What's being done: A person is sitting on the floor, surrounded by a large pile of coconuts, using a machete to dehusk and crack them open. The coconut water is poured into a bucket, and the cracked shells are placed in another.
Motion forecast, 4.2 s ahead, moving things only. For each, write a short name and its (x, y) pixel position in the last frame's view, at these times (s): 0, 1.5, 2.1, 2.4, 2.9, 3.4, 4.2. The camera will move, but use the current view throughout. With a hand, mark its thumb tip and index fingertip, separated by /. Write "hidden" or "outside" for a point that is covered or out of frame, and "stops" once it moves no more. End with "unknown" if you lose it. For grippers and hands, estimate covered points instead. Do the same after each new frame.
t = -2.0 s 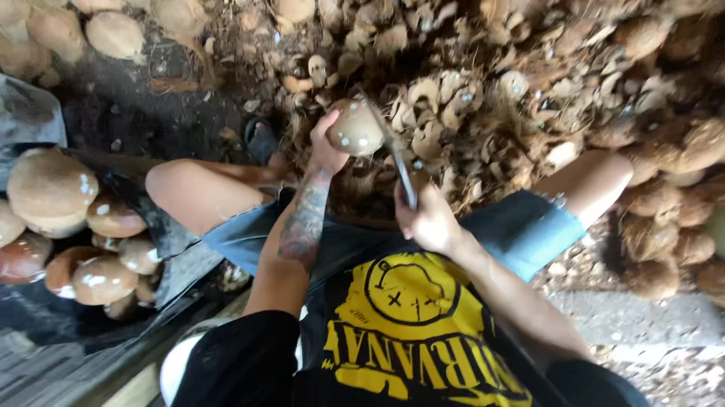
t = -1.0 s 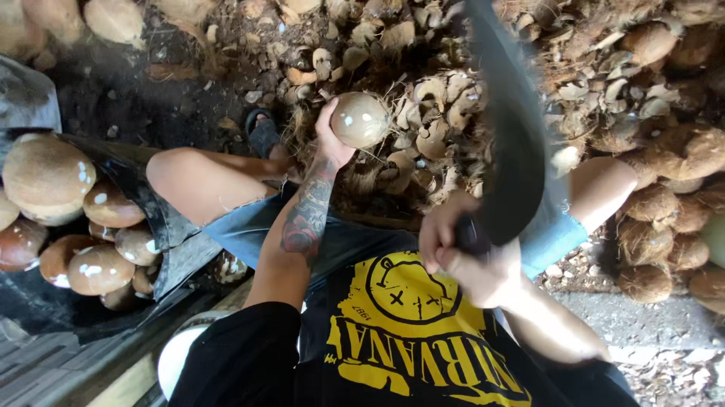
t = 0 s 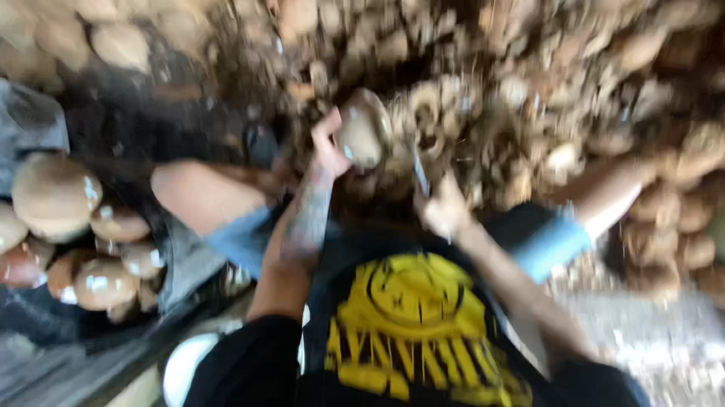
machete: (418, 167) (414, 181) (388, 170) (431, 121) (409, 170) (378, 160) (407, 144)
smooth shelled coconut: (362, 131) (357, 132) (355, 144) (354, 132) (361, 134) (356, 122) (352, 126)
left hand: (340, 112)/(358, 110) (341, 106)/(348, 114) (348, 111)/(357, 121) (333, 106)/(348, 113) (334, 114)/(352, 118) (330, 99)/(344, 107) (323, 108)/(349, 102)
right hand: (419, 189)/(420, 199) (407, 201)/(406, 193) (410, 205)/(410, 195) (426, 188)/(429, 200) (409, 200)/(418, 213) (399, 207)/(402, 197) (412, 193)/(427, 200)

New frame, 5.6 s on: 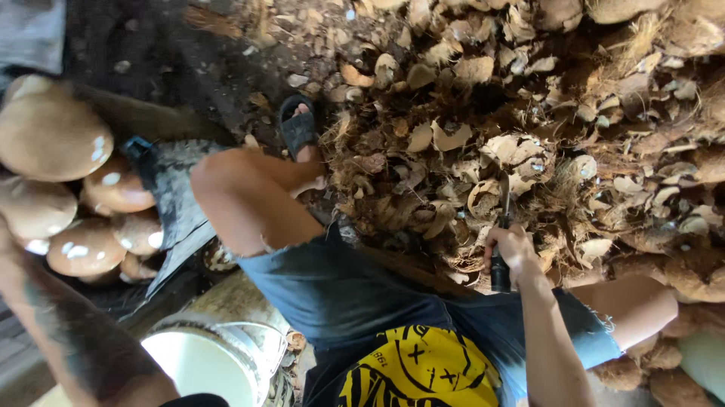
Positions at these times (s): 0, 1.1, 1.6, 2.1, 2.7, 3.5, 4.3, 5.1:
machete: (503, 220) (527, 208) (494, 226) (517, 254) (480, 236) (630, 226) (556, 281) (458, 238)
hairy brown coconut: hidden hidden (460, 83) (428, 168) (427, 182) (430, 217) (448, 193) (425, 177)
right hand: (488, 248)/(489, 247) (513, 252)/(525, 255) (479, 233)/(481, 254) (486, 276)/(489, 285) (461, 267)/(457, 295) (519, 247)/(541, 237) (480, 285)/(495, 290) (449, 295)/(454, 306)

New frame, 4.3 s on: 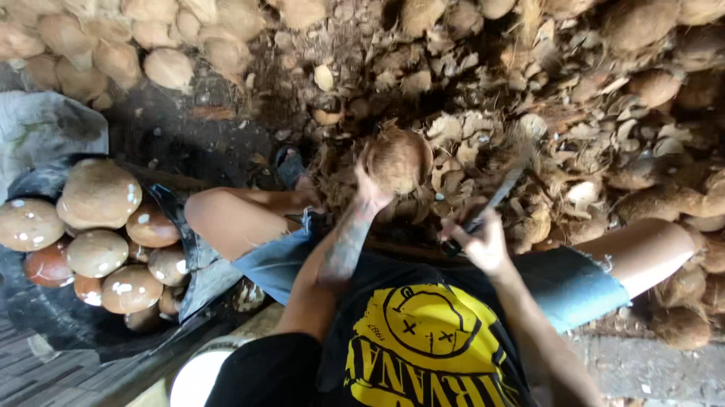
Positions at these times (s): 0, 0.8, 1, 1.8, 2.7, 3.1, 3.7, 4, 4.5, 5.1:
machete: (498, 194) (412, 190) (427, 188) (408, 185) (407, 183) (432, 198) (501, 163) (430, 204) (410, 178) (427, 193)
hairy brown coconut: (397, 161) (377, 156) (381, 157) (375, 154) (378, 142) (381, 146) (373, 159) (367, 147) (373, 153) (372, 150)
left hand: (365, 128)/(388, 126) (354, 140)/(374, 142) (358, 143)/(373, 143) (352, 136)/(366, 139) (353, 135)/(372, 131) (357, 135)/(371, 129) (345, 138)/(371, 137) (334, 133)/(359, 126) (344, 131)/(369, 130) (341, 130)/(367, 132)
right hand: (439, 221)/(453, 221) (421, 243)/(428, 251) (423, 248)/(426, 256) (420, 236)/(422, 245) (416, 249)/(422, 256) (408, 255)/(413, 257) (439, 240)/(445, 248) (421, 233)/(423, 243) (415, 233)/(420, 241) (424, 228)/(430, 241)

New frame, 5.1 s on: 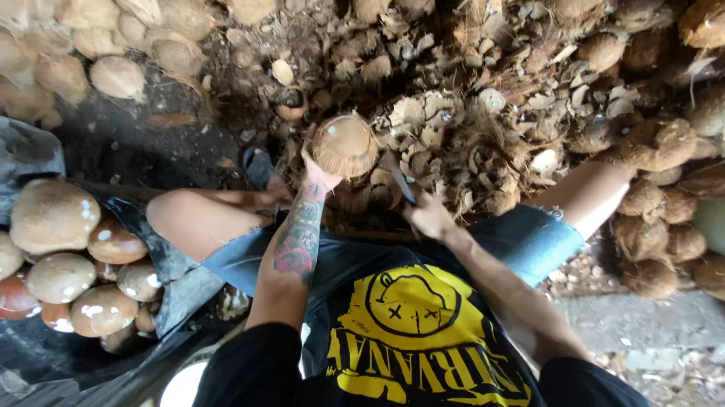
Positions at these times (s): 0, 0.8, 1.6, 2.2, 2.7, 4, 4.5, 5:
machete: (401, 183) (409, 150) (463, 241) (369, 170) (405, 147) (408, 183) (395, 180) (414, 190)
hairy brown coconut: (344, 147) (349, 150) (347, 153) (350, 140) (370, 148) (345, 145) (336, 138) (345, 149)
left hand: (311, 130)/(337, 129) (316, 142)/(339, 143) (328, 144)/(343, 144) (325, 130)/(344, 131) (336, 139)/(357, 136) (312, 129)/(339, 126) (303, 131)/(335, 126) (314, 133)/(340, 134)
right hand: (401, 217)/(409, 229) (415, 218)/(421, 219) (397, 233)/(397, 231) (388, 236)/(386, 226) (384, 201)/(389, 201) (403, 210)/(406, 208) (395, 217)/(401, 215) (401, 205)/(395, 198)

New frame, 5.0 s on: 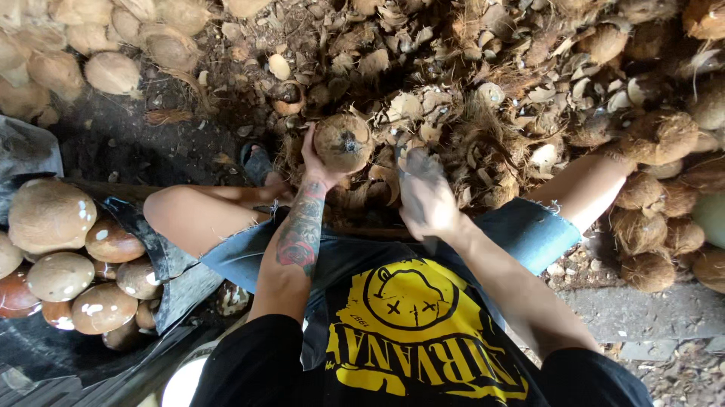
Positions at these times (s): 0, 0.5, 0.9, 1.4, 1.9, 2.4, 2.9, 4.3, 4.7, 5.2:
machete: (412, 187) (465, 226) (405, 154) (386, 175) (394, 156) (383, 178) (473, 260) (393, 173) (376, 169) (443, 126)
left hand: (312, 128)/(338, 129) (305, 127)/(336, 129) (323, 131)/(349, 136) (312, 135)/(336, 131) (321, 135)/(343, 122) (311, 129)/(339, 128) (311, 143)/(337, 135) (319, 129)/(342, 129) (314, 113)/(329, 117) (325, 122)/(345, 128)
right hand: (399, 201)/(393, 195) (404, 201)/(400, 205) (405, 215)/(408, 221) (399, 225)/(403, 229) (380, 208)/(378, 221) (398, 217)/(402, 217) (402, 224)/(407, 231) (399, 226)/(406, 228) (402, 220)/(408, 205) (410, 226)/(406, 230)

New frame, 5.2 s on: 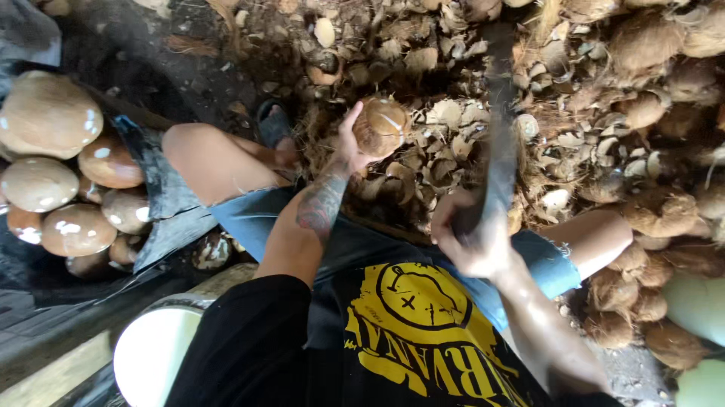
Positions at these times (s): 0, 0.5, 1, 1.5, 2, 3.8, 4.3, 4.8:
machete: (498, 141) (423, 166) (454, 144) (453, 171) (475, 185) (185, 217) (230, 324) (243, 311)
hairy brown coconut: (379, 128) (390, 133) (392, 128) (386, 127) (392, 134) (87, 234) outside (157, 405)
left hand: (367, 101)/(380, 112) (383, 113)/(391, 120) (390, 100)/(397, 115) (375, 100)/(396, 114) (380, 109)/(400, 118) (111, 259)/(66, 267) outside (184, 386)/(125, 404)
right hand: (434, 230)/(431, 233) (426, 223)/(423, 232) (422, 222)/(428, 235) (447, 214)/(449, 217) (474, 194)/(474, 205) (298, 282)/(296, 274) (291, 332)/(296, 332) (296, 319)/(295, 317)

